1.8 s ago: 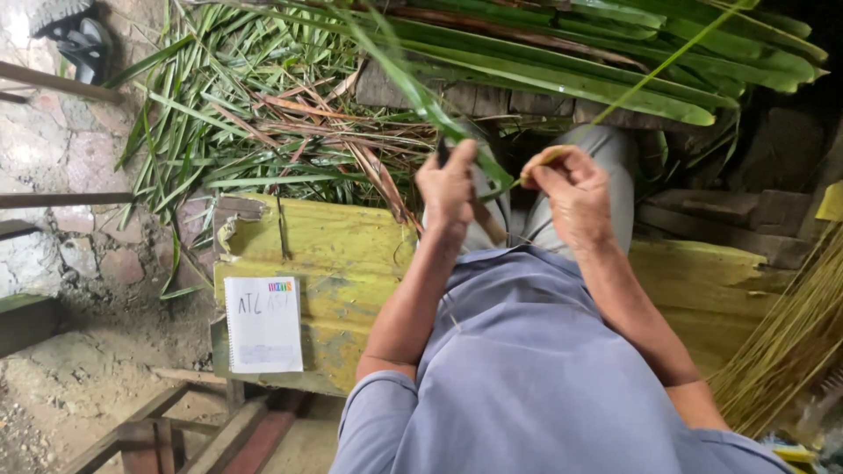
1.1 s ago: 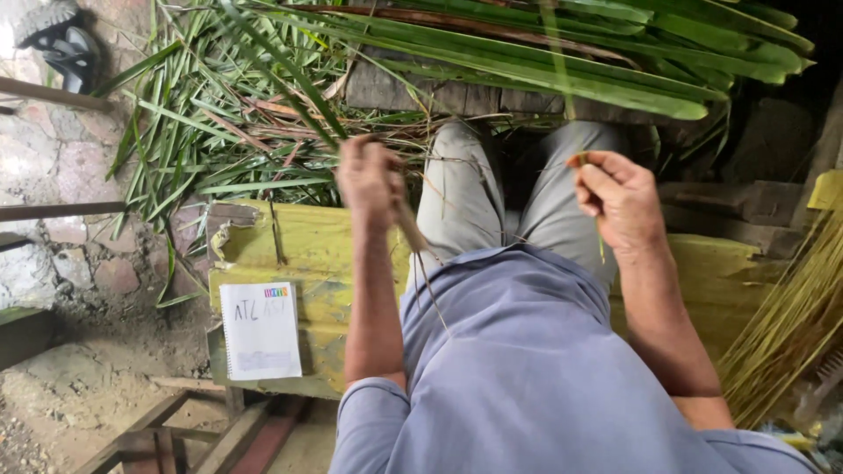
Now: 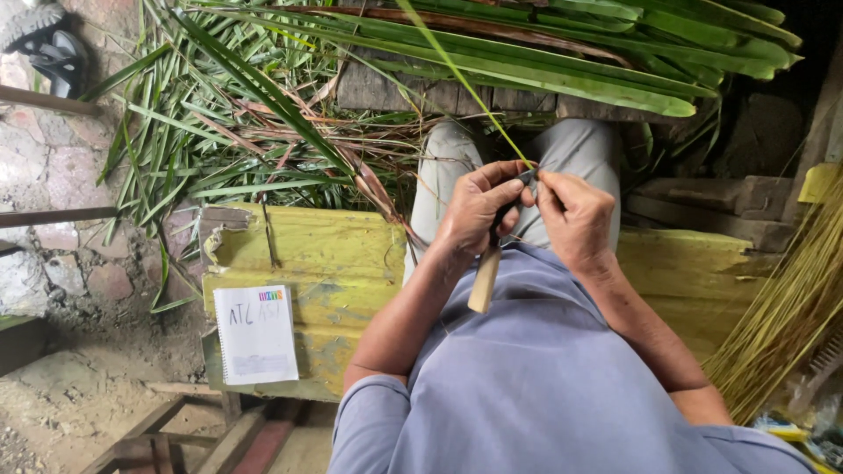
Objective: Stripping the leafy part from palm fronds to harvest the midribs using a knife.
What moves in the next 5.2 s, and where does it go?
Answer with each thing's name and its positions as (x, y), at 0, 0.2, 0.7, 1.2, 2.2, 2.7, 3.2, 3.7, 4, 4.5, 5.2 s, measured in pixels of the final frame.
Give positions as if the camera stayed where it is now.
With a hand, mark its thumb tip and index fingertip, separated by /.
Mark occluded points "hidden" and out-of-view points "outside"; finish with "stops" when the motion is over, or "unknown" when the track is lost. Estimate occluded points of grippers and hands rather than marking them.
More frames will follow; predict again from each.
wooden-handled knife: (494, 245) (497, 243) (474, 223) (480, 229) (495, 246) (451, 205) (408, 181) (482, 246) (493, 260) (496, 259) (479, 244)
thin yellow-green palm midrib: (474, 95) (473, 100) (451, 102) (460, 104) (470, 108) (472, 140) (505, 180) (521, 111) (498, 122) (487, 118) (476, 129)
left hand: (518, 181)/(523, 166) (518, 179)/(523, 165) (485, 160)/(486, 146) (496, 166)/(495, 150) (518, 187)/(519, 170) (457, 145)/(452, 127) (399, 120)/(393, 104) (501, 184)/(502, 160) (523, 200)/(527, 176) (523, 197)/(525, 175) (498, 180)/(498, 159)
right hand: (540, 182)/(535, 177) (543, 182)/(534, 177) (544, 198)/(538, 191) (545, 200)/(540, 194) (545, 192)/(541, 186) (562, 224)/(556, 214) (606, 246)/(597, 237) (567, 184)/(566, 183) (547, 191)/(547, 185) (541, 197)/(543, 192) (548, 210)/(549, 205)

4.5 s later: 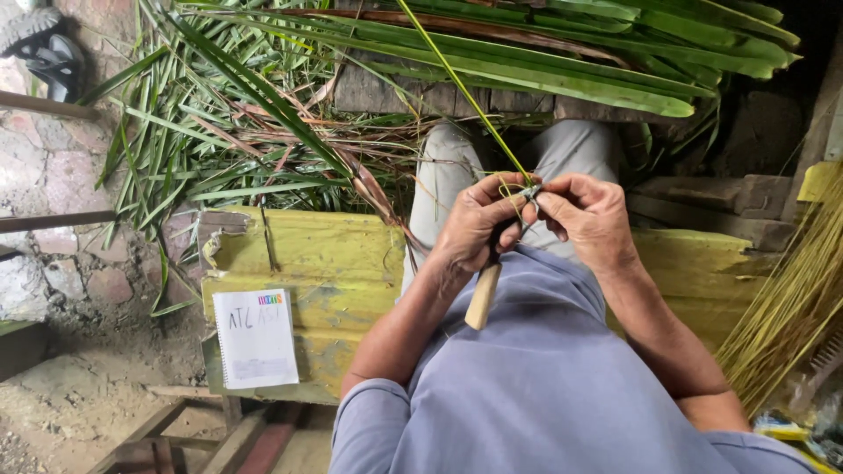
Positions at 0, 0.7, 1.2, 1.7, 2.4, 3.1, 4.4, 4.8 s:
wooden-handled knife: (494, 261) (478, 245) (441, 225) (354, 184) (482, 250) (406, 207) (385, 187) (430, 215)
thin yellow-green palm midrib: (485, 118) (474, 130) (463, 151) (504, 195) (461, 137) (486, 181) (591, 216) (734, 120)
left hand: (521, 197)/(523, 176) (496, 181)/(496, 159) (446, 155)/(441, 135) (322, 125)/(315, 106) (498, 188)/(499, 169) (389, 138)/(390, 124) (359, 130)/(352, 115) (422, 152)/(425, 138)
right hand: (539, 198)/(541, 193) (546, 211)/(547, 206) (556, 236)/(557, 229) (595, 245)/(589, 241) (539, 200)/(535, 196) (585, 237)/(573, 233) (620, 235)/(613, 226) (671, 154)/(677, 146)

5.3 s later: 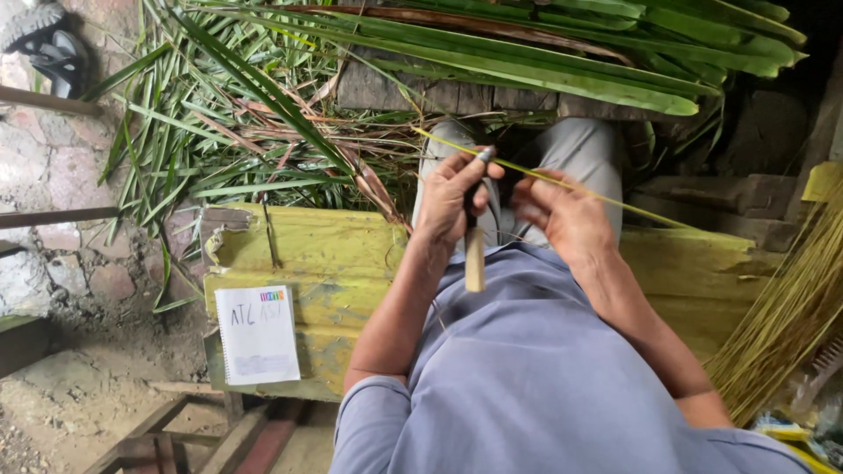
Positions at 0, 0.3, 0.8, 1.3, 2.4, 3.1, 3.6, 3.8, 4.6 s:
wooden-handled knife: (473, 224) (453, 220) (475, 242) (479, 245) (450, 214) (401, 194) (494, 250) (485, 245) (421, 202)
thin yellow-green palm midrib: (580, 191) (560, 192) (521, 169) (518, 177) (516, 191) (534, 177) (524, 175) (526, 181) (526, 205)
left hand: (479, 161)/(482, 147) (457, 158)/(462, 147) (491, 183)/(497, 160) (498, 184)/(501, 164) (456, 152)/(453, 135) (384, 132)/(378, 112) (511, 186)/(516, 166) (502, 179)/(505, 162) (409, 137)/(406, 124)
right hand: (532, 185)/(536, 173) (582, 206)/(572, 193) (547, 191)/(545, 185) (535, 197)/(536, 188) (548, 224)/(548, 216) (571, 212)/(571, 202) (543, 197)/(548, 189) (541, 204)/(544, 194) (556, 231)/(557, 219)

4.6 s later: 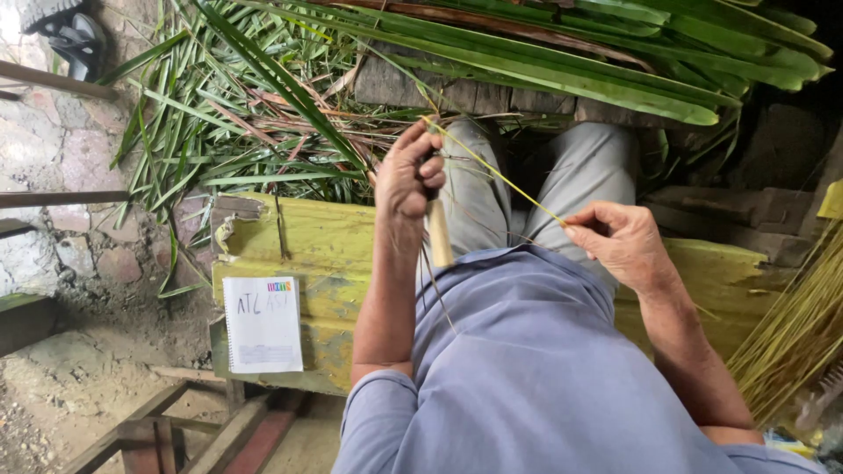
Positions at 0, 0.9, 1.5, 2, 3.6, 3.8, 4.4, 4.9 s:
wooden-handled knife: (433, 199) (507, 255) (407, 180) (512, 252) (149, 274) (159, 254) (328, 172) (344, 181)
thin yellow-green palm midrib: (540, 207) (537, 178) (559, 203) (545, 181) hidden hidden hidden hidden
left hand: (426, 133)/(423, 119) (533, 196)/(538, 174) (386, 121)/(375, 98) (535, 190)/(536, 171) (60, 254)/(66, 249) (64, 235)/(73, 230) (284, 125)/(288, 113) (312, 141)/(320, 135)
right hand: (569, 235)/(570, 223) (563, 203)/(564, 197) (601, 232)/(598, 227) (560, 203)/(562, 196) unknown

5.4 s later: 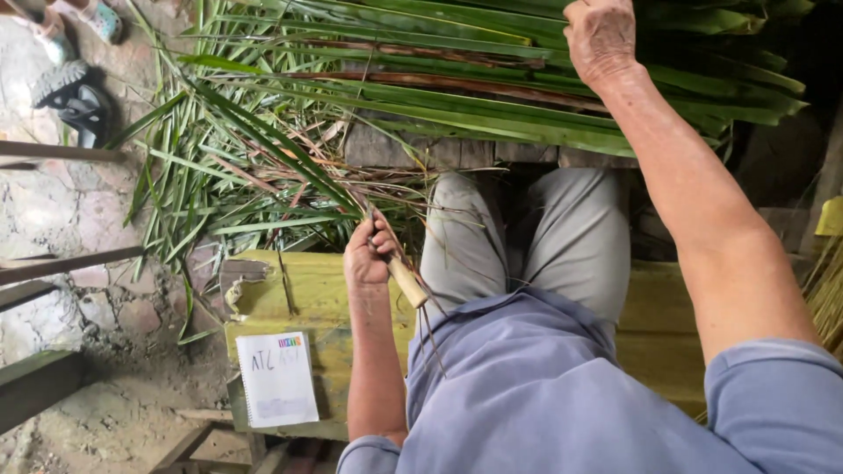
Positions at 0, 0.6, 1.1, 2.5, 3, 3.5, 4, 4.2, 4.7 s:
wooden-handled knife: (393, 261) (411, 262) (411, 264) (517, 294) (512, 293) (511, 288) (499, 291) (490, 284) (484, 276)
long green palm leaflet with midrib: hidden hidden (559, 24) (457, 141) (459, 146) (444, 147) (431, 158) (430, 174) (468, 206)
left hand: (368, 220)/(376, 212) (390, 219)/(395, 216) (390, 222)/(394, 218) (533, 239)/(535, 227) (530, 240)/(531, 223) (528, 235)/(518, 210) (527, 243)/(514, 222) (509, 236)/(498, 218) (486, 226)/(480, 217)
right hand: (566, 26)/(578, 31) (532, 55)/(536, 49) (609, 38)/(587, 10) (558, 234)/(549, 237) (559, 236)/(549, 238) (548, 243)/(539, 248) (555, 253)/(543, 247) (570, 269)/(555, 261) (608, 295)/(599, 277)

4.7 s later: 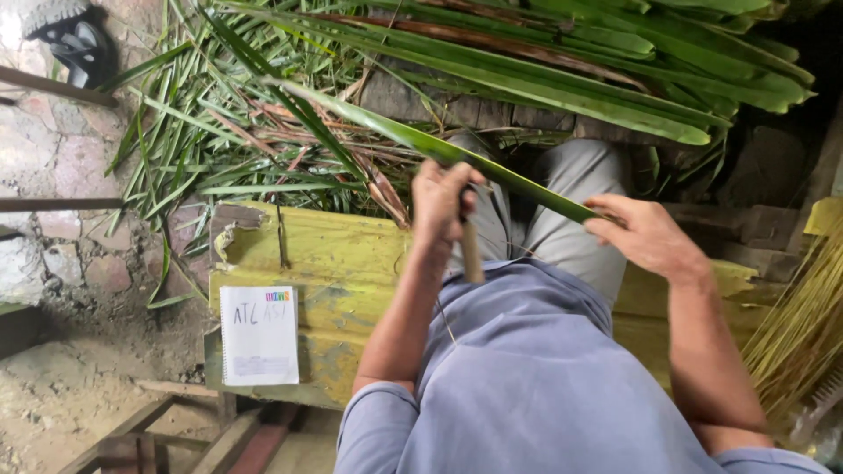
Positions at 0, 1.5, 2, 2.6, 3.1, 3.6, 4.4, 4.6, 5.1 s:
wooden-handled knife: (468, 221) (413, 204) (381, 203) (362, 203) (382, 203) (482, 228) (476, 215) (472, 218) (375, 183)
long green palm leaflet with midrib: (448, 151) (557, 213) (553, 210) (672, 168) (523, 190) (511, 161) (497, 168) (489, 166) (548, 202)
left hand: (467, 170)/(460, 162) (393, 154)/(388, 146) (350, 156)/(335, 146) (330, 164)/(327, 162) (352, 156)/(345, 149) (491, 180)/(483, 167) (481, 168)/(472, 161) (479, 170)/(470, 164) (355, 145)/(347, 141)
right hand: (589, 229)/(580, 214) (645, 250)/(630, 234) (721, 243)/(701, 225) (740, 169)/(738, 169) (531, 219)/(530, 198) (538, 184)/(539, 173) (518, 199)/(520, 173) (514, 187)/(509, 175) (583, 211)/(570, 205)

